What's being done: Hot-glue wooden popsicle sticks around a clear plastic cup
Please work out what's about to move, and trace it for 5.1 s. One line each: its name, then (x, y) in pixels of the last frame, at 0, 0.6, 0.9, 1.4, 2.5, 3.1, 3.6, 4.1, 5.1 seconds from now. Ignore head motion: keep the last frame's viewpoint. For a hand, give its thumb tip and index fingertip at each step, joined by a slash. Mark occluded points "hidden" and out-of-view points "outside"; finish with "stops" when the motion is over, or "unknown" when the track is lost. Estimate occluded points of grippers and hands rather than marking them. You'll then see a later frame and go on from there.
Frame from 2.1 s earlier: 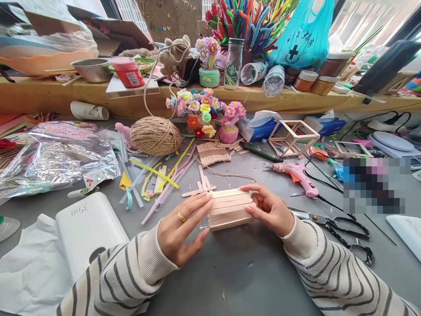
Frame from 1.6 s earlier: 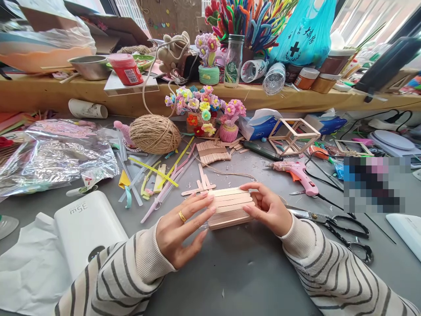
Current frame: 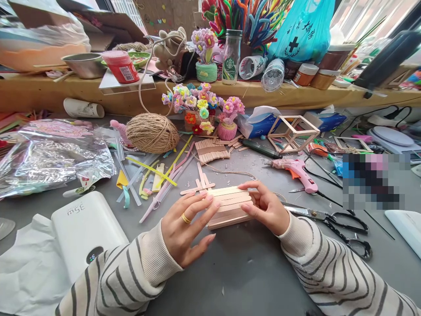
left hand: (210, 232)/(222, 207) (201, 229)/(224, 206) (207, 233)/(224, 206) (208, 233)/(224, 207) (207, 234)/(223, 214) (210, 234)/(223, 208) (211, 232)/(223, 207) (209, 229)/(223, 206) (186, 206)/(198, 194)
right hand: (242, 206)/(239, 191) (243, 205)/(239, 191) (242, 203)/(238, 191) (255, 207)/(248, 194) (252, 203)/(247, 195) (251, 204)/(247, 197) (251, 202)/(246, 197) (252, 204)/(247, 189) (304, 169)/(303, 166)

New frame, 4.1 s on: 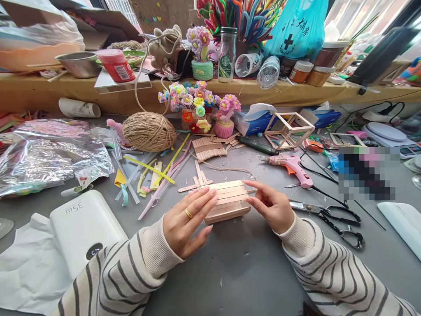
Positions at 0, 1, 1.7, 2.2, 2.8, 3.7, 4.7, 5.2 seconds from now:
pink hot glue gun: (291, 164) (291, 164) (288, 163) (290, 162) (282, 159) stops
left hand: (206, 224)/(220, 201) (184, 202)/(195, 189) (211, 209)/(217, 202) (209, 209)/(217, 203) (216, 209)/(218, 200) (213, 208)/(221, 205) (216, 203)/(219, 204) (217, 196)/(214, 196)
right hand: (249, 199)/(244, 185) (299, 164)/(299, 162) (281, 172)/(293, 164) (287, 170)/(293, 165) (282, 169)/(288, 161) (280, 171)/(286, 163) stops

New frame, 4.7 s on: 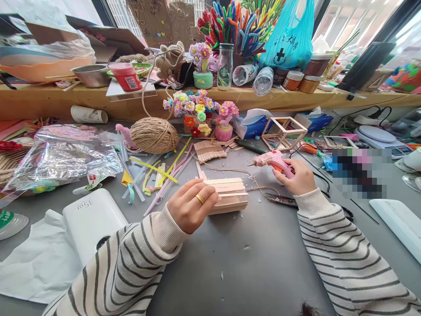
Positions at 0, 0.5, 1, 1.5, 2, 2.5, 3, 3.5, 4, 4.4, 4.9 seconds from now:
pink hot glue gun: (274, 160) (274, 159) (273, 159) (278, 158) (280, 158) (249, 163) (243, 171) stops
left hand: (216, 197)/(218, 197) (217, 190)/(214, 191) (213, 188)/(211, 184) (206, 198)/(203, 191) (203, 200)/(201, 190) (213, 219)/(199, 173) (211, 212)/(201, 174) (211, 213)/(203, 176) stops
right hand: (274, 170)/(279, 164) (274, 170)/(279, 163) (274, 171)/(280, 163) (278, 171)/(283, 163) (277, 171)/(285, 175) (250, 176)/(257, 170) (244, 182)/(252, 179) (246, 182)/(250, 179) (247, 181)/(252, 176) (246, 181)/(249, 175) (248, 181)/(250, 171)

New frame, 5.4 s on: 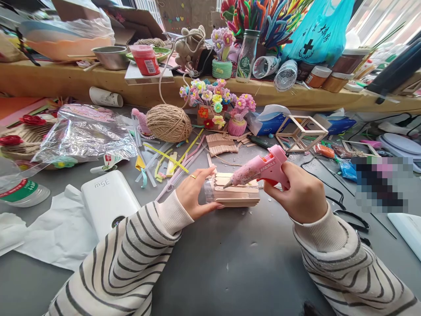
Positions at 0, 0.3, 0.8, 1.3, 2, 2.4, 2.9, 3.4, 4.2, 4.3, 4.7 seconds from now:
pink hot glue gun: (264, 168) (265, 167) (264, 167) (264, 167) (268, 168) (270, 168) (273, 169) (276, 169) (282, 170) stops
right hand: (268, 177)/(272, 171) (269, 176)/(274, 174) (268, 177)/(271, 169) (270, 176)/(270, 164) (272, 177)/(275, 172) (276, 177)/(274, 168) (279, 177)/(277, 167) (285, 178)/(280, 166) (291, 181)/(286, 173) (292, 181)/(287, 175) (294, 180)/(288, 170)

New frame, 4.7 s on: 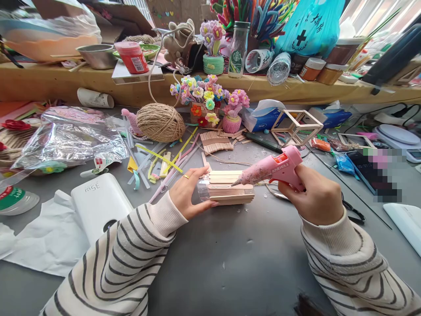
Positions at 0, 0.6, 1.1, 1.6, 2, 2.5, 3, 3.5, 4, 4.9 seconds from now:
pink hot glue gun: (278, 167) (281, 167) (286, 168) (290, 167) (293, 167) (297, 167) (305, 168) (305, 169) (294, 169) (290, 170)
right hand: (287, 176)/(281, 166) (289, 178)/(284, 173) (290, 176)/(292, 181) (294, 176)/(299, 185) (300, 175)/(303, 188) (303, 177)/(314, 191) (306, 179)/(325, 193) (305, 180)/(324, 193) (293, 179)/(308, 190) (292, 180)/(301, 189)

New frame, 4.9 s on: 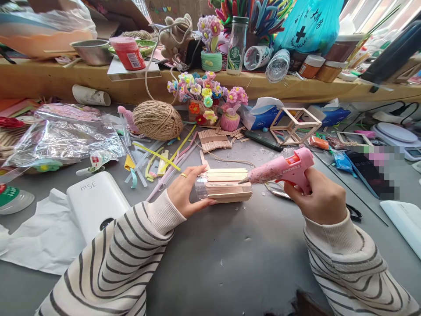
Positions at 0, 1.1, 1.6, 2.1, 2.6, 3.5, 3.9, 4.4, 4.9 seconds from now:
pink hot glue gun: (287, 168) (292, 168) (299, 166) (300, 167) (296, 167) (294, 168) (296, 168) stops
right hand: (289, 178)/(298, 187) (294, 178)/(303, 187) (297, 179)/(311, 188) (300, 179)/(310, 186) (297, 178)/(310, 190) (285, 179)/(305, 188) (290, 179)/(306, 189) (298, 179)/(310, 188) (298, 179)/(310, 189)

